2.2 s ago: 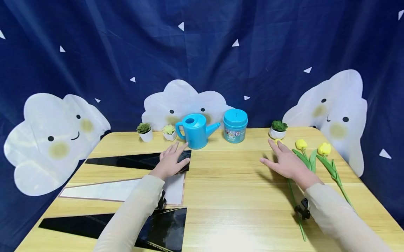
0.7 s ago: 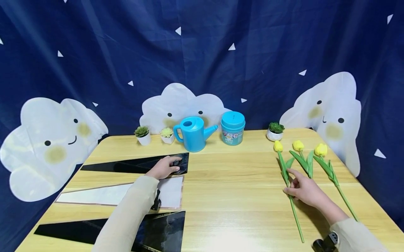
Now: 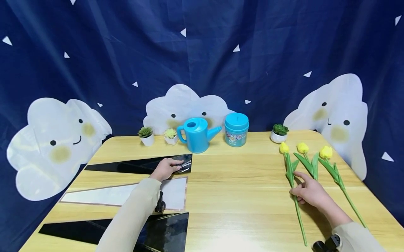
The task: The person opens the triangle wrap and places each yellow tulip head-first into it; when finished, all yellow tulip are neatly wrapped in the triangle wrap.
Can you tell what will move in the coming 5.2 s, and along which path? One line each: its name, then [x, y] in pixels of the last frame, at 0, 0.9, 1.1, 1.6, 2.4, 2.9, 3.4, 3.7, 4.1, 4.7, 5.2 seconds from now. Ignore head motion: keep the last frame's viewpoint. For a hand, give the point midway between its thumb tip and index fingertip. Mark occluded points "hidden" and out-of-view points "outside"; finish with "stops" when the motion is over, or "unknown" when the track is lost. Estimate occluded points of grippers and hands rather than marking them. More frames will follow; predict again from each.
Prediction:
yellow tulip: [293, 187] [288, 169] [283, 166] [275, 154] [254, 154] [241, 156] [228, 159] [224, 160] [213, 162] [213, 167] [213, 167]
right hand: [292, 183] [289, 168] [285, 164] [273, 155] [248, 156] [231, 157] [218, 159] [214, 160] [203, 162] [200, 169] [215, 159]

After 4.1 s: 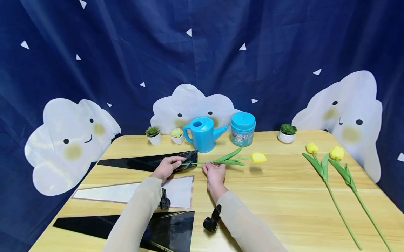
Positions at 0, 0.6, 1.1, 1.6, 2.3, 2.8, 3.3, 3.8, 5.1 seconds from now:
yellow tulip: [219, 162] [219, 166] [218, 166] [219, 167] [218, 167] [218, 166] [213, 166] [206, 165] [207, 167]
right hand: [208, 162] [206, 169] [221, 159] [226, 159] [213, 166] [214, 167] [209, 167] [203, 166] [222, 168]

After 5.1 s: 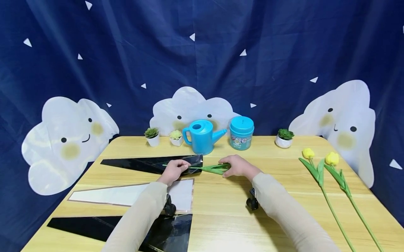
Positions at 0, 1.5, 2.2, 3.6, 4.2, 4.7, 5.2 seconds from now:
yellow tulip: [206, 169] [197, 166] [192, 166] [190, 166] [185, 165] [177, 164] [175, 164]
black triangle flower wrap: [157, 165] [160, 165] [162, 166] [162, 165] [162, 165] [164, 165] [166, 165]
left hand: [187, 166] [190, 165] [192, 167] [191, 167] [191, 166] [195, 166] [195, 166]
right hand: [220, 170] [212, 168] [205, 170] [213, 170] [209, 168] [202, 168] [201, 168]

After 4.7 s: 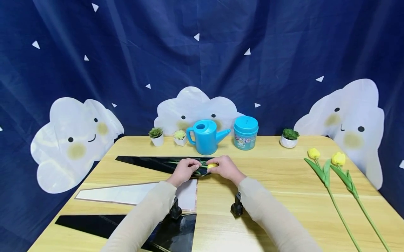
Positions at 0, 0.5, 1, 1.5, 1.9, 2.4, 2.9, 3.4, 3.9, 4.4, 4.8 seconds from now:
yellow tulip: [181, 164] [179, 164] [176, 164] [172, 163] [170, 162] [166, 161] [164, 159] stops
left hand: [199, 166] [199, 166] [198, 166] [198, 165] [198, 164] [196, 162] [190, 160] [176, 180] [176, 192] stops
right hand: [205, 168] [204, 167] [210, 169] [205, 167] [201, 165] [202, 163] [246, 163] [320, 188] [332, 210] [333, 218] [333, 218]

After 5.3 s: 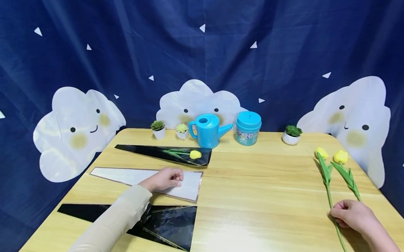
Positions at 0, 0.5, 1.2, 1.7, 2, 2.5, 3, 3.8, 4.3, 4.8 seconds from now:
yellow tulip: [328, 187] [324, 183] [309, 165] [281, 167] [264, 169] [243, 171] [231, 174] [225, 176] stops
right hand: [332, 214] [327, 208] [290, 181] [254, 172] [238, 174] [217, 174] [206, 178] [210, 179] [227, 169] [234, 170]

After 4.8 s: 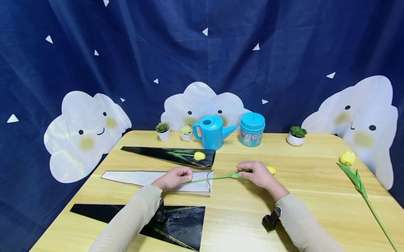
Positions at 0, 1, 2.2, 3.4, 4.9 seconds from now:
yellow tulip: [230, 176] [231, 179] [215, 181] [215, 181] [203, 178]
right hand: [237, 171] [237, 180] [217, 183] [231, 184] [223, 182]

